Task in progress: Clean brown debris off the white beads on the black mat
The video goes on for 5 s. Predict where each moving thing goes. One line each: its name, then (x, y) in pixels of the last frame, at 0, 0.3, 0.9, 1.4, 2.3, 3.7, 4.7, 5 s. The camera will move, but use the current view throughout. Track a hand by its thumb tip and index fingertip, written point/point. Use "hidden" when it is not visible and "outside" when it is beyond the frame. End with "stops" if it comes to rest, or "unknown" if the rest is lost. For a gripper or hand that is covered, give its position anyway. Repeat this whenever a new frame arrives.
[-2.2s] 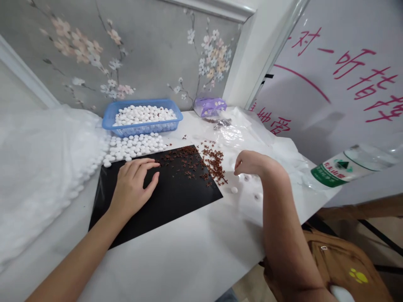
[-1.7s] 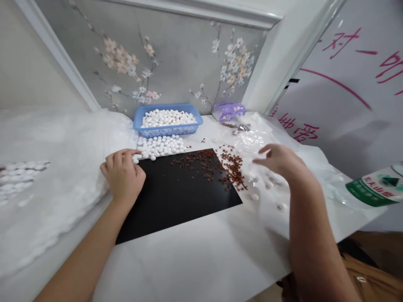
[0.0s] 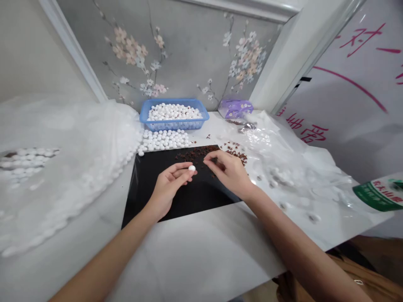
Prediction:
white bead: hidden hidden hidden hidden hidden hidden (145, 159) (166, 158)
left hand: (193, 172)/(192, 167) (195, 171)/(198, 170) (197, 174)/(199, 174) (195, 174)/(195, 171) (194, 172)/(192, 172) (168, 163)/(166, 158) (148, 160)/(148, 156) (169, 160)/(169, 157)
right hand: (207, 162)/(205, 162) (204, 164)/(201, 165) (199, 168)/(197, 168) (200, 176)/(194, 169) (196, 175)/(192, 170) (205, 167)/(202, 162) (203, 168)/(194, 170) (203, 168)/(194, 171)

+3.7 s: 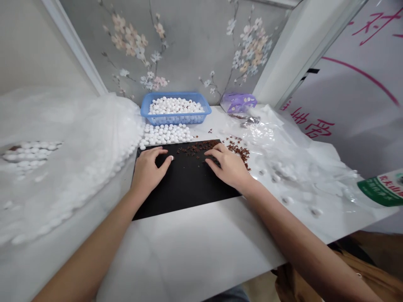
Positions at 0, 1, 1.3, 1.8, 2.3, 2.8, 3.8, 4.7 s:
white bead: hidden (146, 152) (167, 151) (190, 162) (196, 169) (194, 168) (192, 167) hidden
left hand: (169, 156)/(167, 151) (149, 153)/(150, 150) (171, 153)/(170, 150) (190, 163)/(190, 160) (195, 168)/(198, 168) (193, 166)/(195, 169) (192, 165)/(194, 168) (176, 160)/(175, 160)
right hand: (206, 161)/(203, 156) (205, 162)/(196, 163) (205, 162)/(195, 164) (203, 161)/(198, 162) (202, 162)/(199, 162) (201, 164)/(197, 165) (194, 169)/(192, 165) (202, 151)/(201, 151)

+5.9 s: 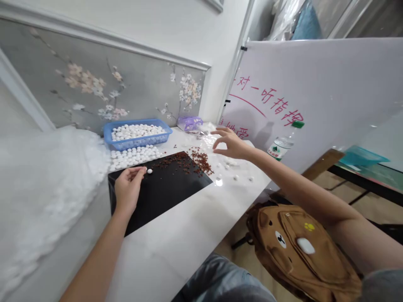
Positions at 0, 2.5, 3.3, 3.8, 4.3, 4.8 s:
right hand: (213, 151)/(213, 150) (211, 185)/(216, 168) (225, 171)/(225, 168) (247, 171)/(251, 170) (241, 177)/(249, 165) (233, 183)/(243, 174)

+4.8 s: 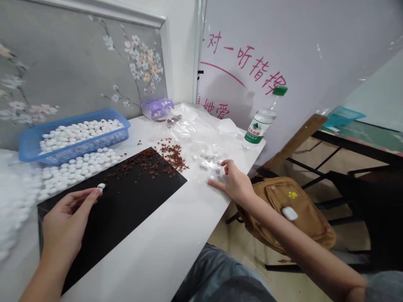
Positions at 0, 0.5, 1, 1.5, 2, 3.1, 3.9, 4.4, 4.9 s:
white bead: (100, 190) (99, 191) (100, 191) (99, 192) (88, 198) (85, 204) (94, 196) (102, 196) (102, 198)
left hand: (101, 193)/(97, 189) (100, 194)/(96, 190) (100, 195)/(96, 190) (100, 194)/(96, 190) (83, 198)/(88, 188) (95, 205)/(86, 188) (96, 198)/(96, 195) (100, 198)/(105, 192) (101, 198)/(106, 196)
right hand: (209, 182)/(221, 167) (215, 170)/(222, 168) (218, 170)/(221, 168) (220, 171)/(224, 171) (147, 203)/(147, 204) (103, 187)/(106, 185) (122, 179)/(122, 182) (108, 188)/(108, 189) (106, 192)/(107, 193)

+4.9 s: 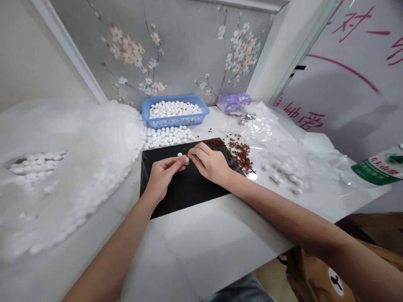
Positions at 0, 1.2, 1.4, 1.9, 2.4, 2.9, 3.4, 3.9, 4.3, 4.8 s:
white bead: (187, 159) (185, 159) (185, 160) (184, 158) (181, 165) stops
white bead: hidden hidden hidden hidden (197, 137) (208, 143) (196, 155) (190, 162) (188, 158) (186, 157)
left hand: (187, 159)/(186, 158) (184, 159)/(184, 159) (184, 159)/(184, 159) (183, 157)/(183, 156) (173, 156)/(167, 157) (178, 158)/(173, 157) (188, 168)/(186, 155) (190, 166)/(192, 162) (190, 161)/(189, 158) (190, 158)/(186, 157)
right hand: (192, 155)/(188, 157) (187, 162)/(184, 159) (187, 163)/(183, 159) (191, 154)/(193, 149) (193, 139)/(194, 137) (208, 142)/(209, 142) (197, 154)/(195, 156) (200, 153)/(200, 150) (222, 143)/(218, 145) (218, 142)/(214, 144)

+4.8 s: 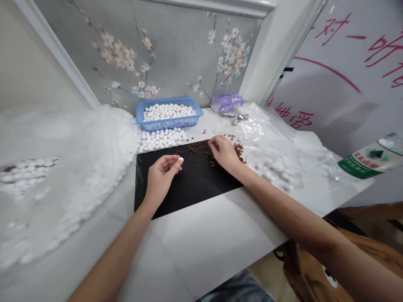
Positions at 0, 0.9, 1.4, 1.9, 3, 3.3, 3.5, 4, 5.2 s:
white bead: (181, 159) (185, 162) (188, 164) (187, 163) (185, 163) (184, 162) (175, 163) stops
left hand: (184, 160)/(180, 159) (185, 162)/(185, 160) (186, 163)/(189, 164) (185, 162)/(187, 163) (183, 163)/(184, 163) (183, 162)/(184, 162) (169, 155)/(170, 154) (174, 165)/(173, 164) (178, 167)/(178, 161)
right hand: (212, 144)/(208, 146) (190, 156)/(193, 157) (190, 158)/(190, 160) (187, 165)/(188, 160) (186, 165)/(184, 162) (186, 167)/(183, 163) (198, 148)/(199, 140) (188, 145)/(187, 143) (237, 149)/(234, 147)

